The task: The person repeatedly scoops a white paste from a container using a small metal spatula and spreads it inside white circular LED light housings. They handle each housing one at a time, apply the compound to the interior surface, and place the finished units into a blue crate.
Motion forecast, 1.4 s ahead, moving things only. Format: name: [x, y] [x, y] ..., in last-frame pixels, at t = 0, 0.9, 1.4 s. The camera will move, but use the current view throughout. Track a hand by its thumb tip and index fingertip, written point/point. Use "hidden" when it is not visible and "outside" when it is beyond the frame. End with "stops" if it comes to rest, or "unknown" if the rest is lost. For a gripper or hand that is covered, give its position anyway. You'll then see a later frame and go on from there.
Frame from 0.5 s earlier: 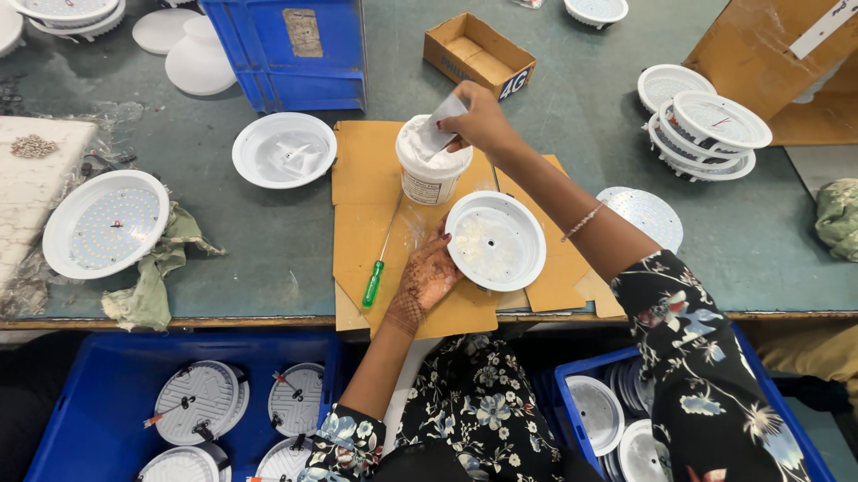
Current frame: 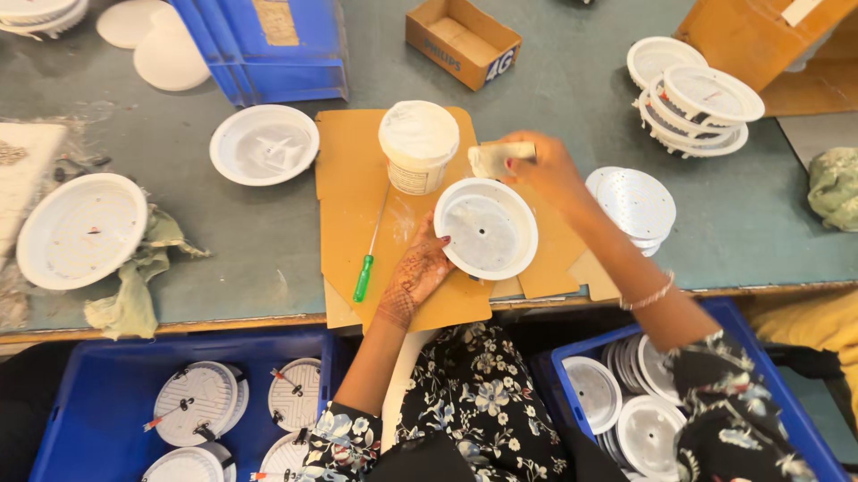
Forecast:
white circular LED housing: [485, 229] [493, 231] [498, 255]
small metal spatula: [496, 158] [497, 230] [519, 217]
left hand: [448, 241]/[444, 208] [457, 238]/[449, 208] [481, 234]/[473, 210]
right hand: [509, 164]/[502, 149] [518, 257]/[506, 241] [515, 217]/[519, 224]

